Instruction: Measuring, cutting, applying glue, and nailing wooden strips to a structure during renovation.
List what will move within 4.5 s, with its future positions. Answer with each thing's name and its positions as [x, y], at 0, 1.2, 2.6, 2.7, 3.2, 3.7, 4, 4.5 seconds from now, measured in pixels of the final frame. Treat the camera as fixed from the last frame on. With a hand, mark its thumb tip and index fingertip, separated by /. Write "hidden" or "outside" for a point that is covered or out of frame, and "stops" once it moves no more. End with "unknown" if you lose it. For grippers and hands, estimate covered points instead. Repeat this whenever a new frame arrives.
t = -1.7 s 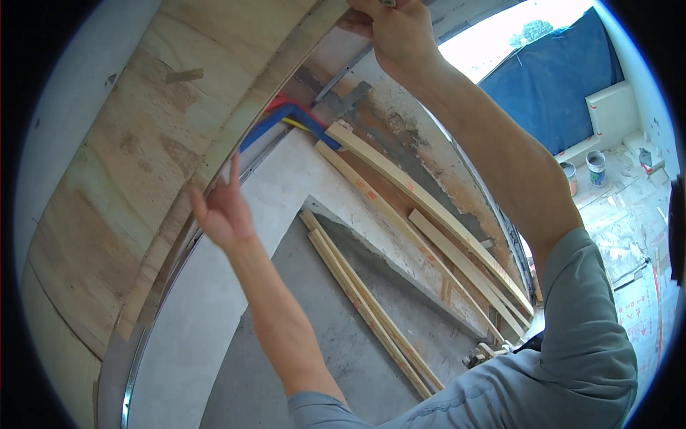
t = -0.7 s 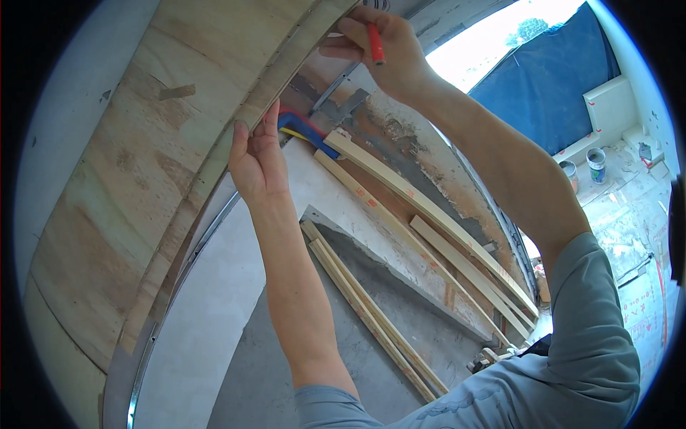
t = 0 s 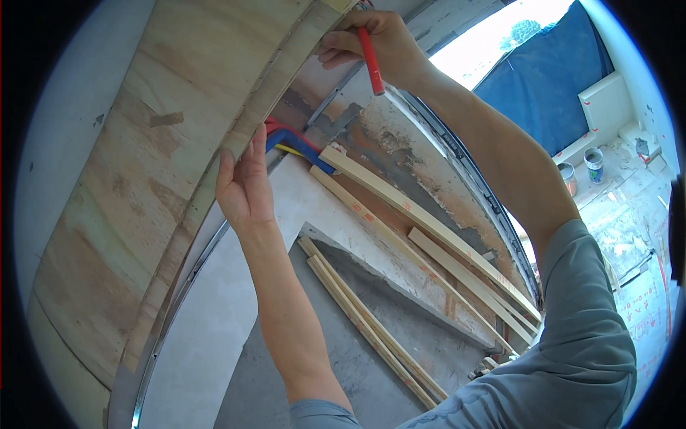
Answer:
thin plywood strip: [273, 84] [256, 111] [251, 120] [250, 123] [230, 157] [218, 175] [202, 206] [198, 214]
red carpenter pencil: [370, 60] [367, 42] [376, 35] [374, 33] [406, 29] [410, 17] [418, 12] [423, 9]
left hand: [222, 152]/[222, 127] [223, 152]/[219, 129] [212, 169]/[203, 152] [211, 170]/[202, 151] [178, 241]/[166, 220] [166, 266]/[151, 255] [148, 301]/[129, 290] [137, 325]/[122, 314]
right hand: [333, 38]/[317, 38] [323, 21]/[325, 39] [328, 18]/[330, 36] [326, 18]/[329, 36] [358, 24]/[346, 25] [366, 20]/[352, 16] [378, 14]/[360, 10] [385, 11]/[365, 12]

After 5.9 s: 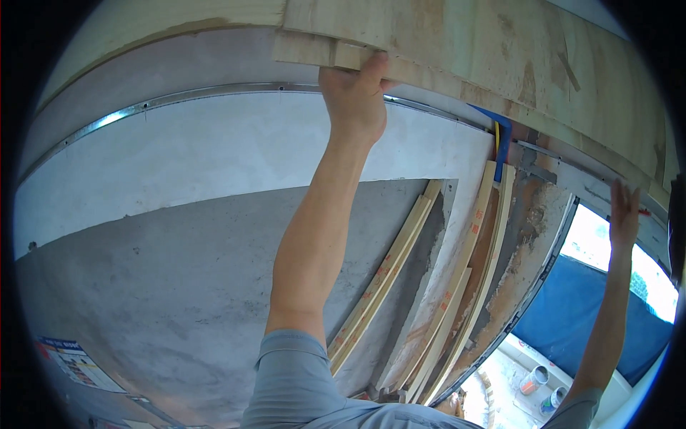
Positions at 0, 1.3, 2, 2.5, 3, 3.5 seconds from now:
thin plywood strip: [504, 105] [531, 133] [549, 141] [387, 196] [323, 296] [304, 397]
red carpenter pencil: [642, 211] [403, 65] [433, 125] [445, 341] [376, 423] [377, 413]
left hand: [387, 56]/[373, 36] [389, 43]/[389, 46] [387, 52]/[386, 40] [371, 172]/[363, 150] [324, 263]/[310, 251] [313, 398]/[294, 394]
right hand: [631, 195]/[623, 183] [349, 56]/[350, 55] [364, 98]/[358, 87] [430, 336]/[424, 337] [371, 423]/[367, 417] [381, 417]/[376, 414]

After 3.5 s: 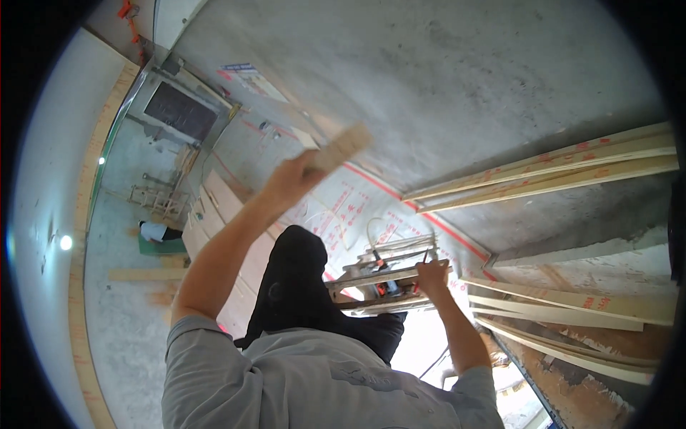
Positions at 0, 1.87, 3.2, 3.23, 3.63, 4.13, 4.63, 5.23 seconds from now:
thin plywood strip: [319, 166] [309, 285] [307, 302] [321, 301] [318, 365] [308, 392] [275, 385] [239, 374]
red carpenter pencil: [420, 272] [442, 266] [493, 346] [480, 354] hidden hidden hidden hidden
left hand: [323, 175]/[319, 157] [349, 277]/[346, 259] [310, 306]/[301, 300] [321, 310]/[312, 305] [324, 364]/[317, 363] [313, 393]/[308, 393] [280, 386]/[276, 386] [240, 370]/[238, 371]
right hand: [416, 279]/[420, 272] [432, 263]/[434, 263] [493, 337]/[496, 335] [482, 347]/[485, 342] [445, 341]/[446, 334] [389, 336]/[388, 329] [344, 349]/[346, 344] [291, 343]/[295, 340]

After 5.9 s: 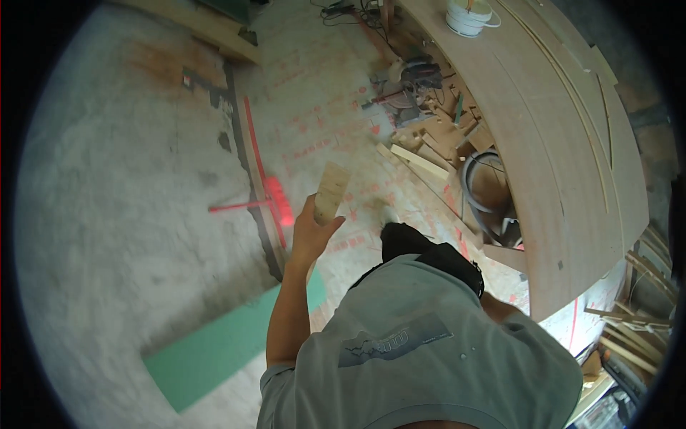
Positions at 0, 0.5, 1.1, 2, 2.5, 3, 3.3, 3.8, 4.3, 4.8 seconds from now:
thin plywood strip: [322, 212] [289, 95] [299, 41] [364, 70] [378, 68] [382, 68] [387, 70] [386, 69] stops
miter saw: [414, 82] [414, 82] [414, 82] [414, 82] [414, 82] [414, 82] [420, 86] [409, 94] [406, 103] [404, 101]
left hand: [343, 221]/[326, 197] [320, 91]/[322, 74] [318, 54]/[334, 46] [360, 73]/[367, 70] [377, 77]/[387, 72] [380, 78]/[386, 73] stops
right hand: [463, 306]/[462, 306] [403, 88]/[402, 86] [376, 60]/[367, 61] [393, 106]/[398, 108] [405, 110]/[412, 111] [448, 110]/[451, 111] [443, 71]/[446, 78] [412, 86]/[420, 91] [400, 97]/[408, 100] [403, 93]/[410, 100]

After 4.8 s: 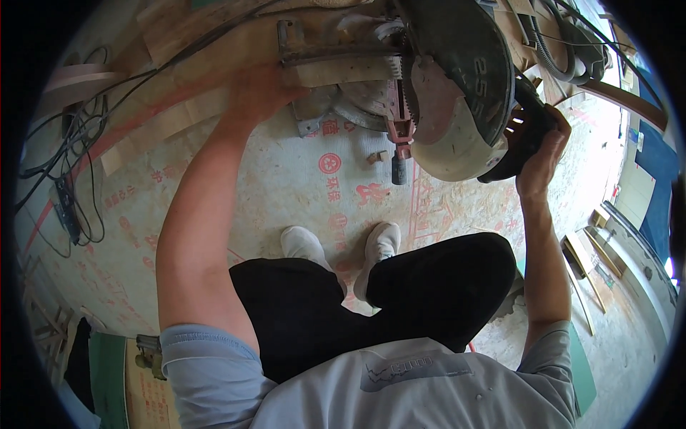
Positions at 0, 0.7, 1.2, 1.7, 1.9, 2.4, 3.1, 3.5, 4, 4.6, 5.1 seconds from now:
thin plywood strip: [247, 90] [250, 89] [262, 85] [258, 83] [254, 81] [254, 84] [254, 83] [256, 83] [254, 85] [248, 87] [248, 88]
miter saw: [459, 84] [461, 84] [490, 74] [480, 83] [475, 87] [464, 94] [463, 96] [463, 96] [462, 96] [449, 91] [463, 82]
right hand: [554, 128]/[546, 106] [569, 125]/[542, 97] [604, 48]/[578, 47] unknown

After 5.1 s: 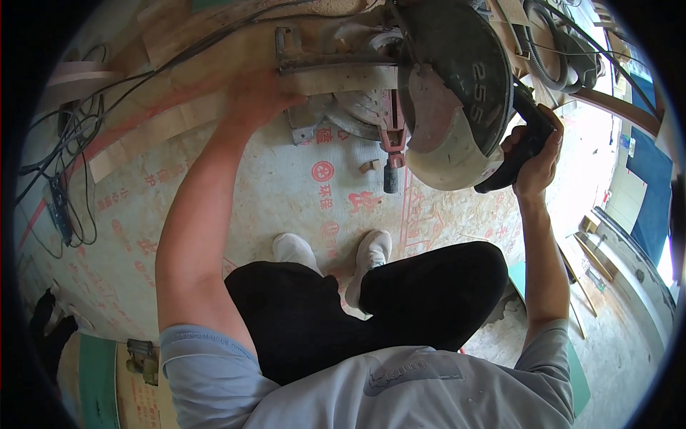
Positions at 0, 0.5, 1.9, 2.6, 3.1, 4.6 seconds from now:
thin plywood strip: [244, 94] [244, 96] [242, 97] [243, 97] [241, 97] outside
left hand: [299, 98]/[276, 82] [299, 98]/[276, 77] [298, 98]/[277, 72] [298, 98]/[274, 83] [299, 96]/[278, 76] outside

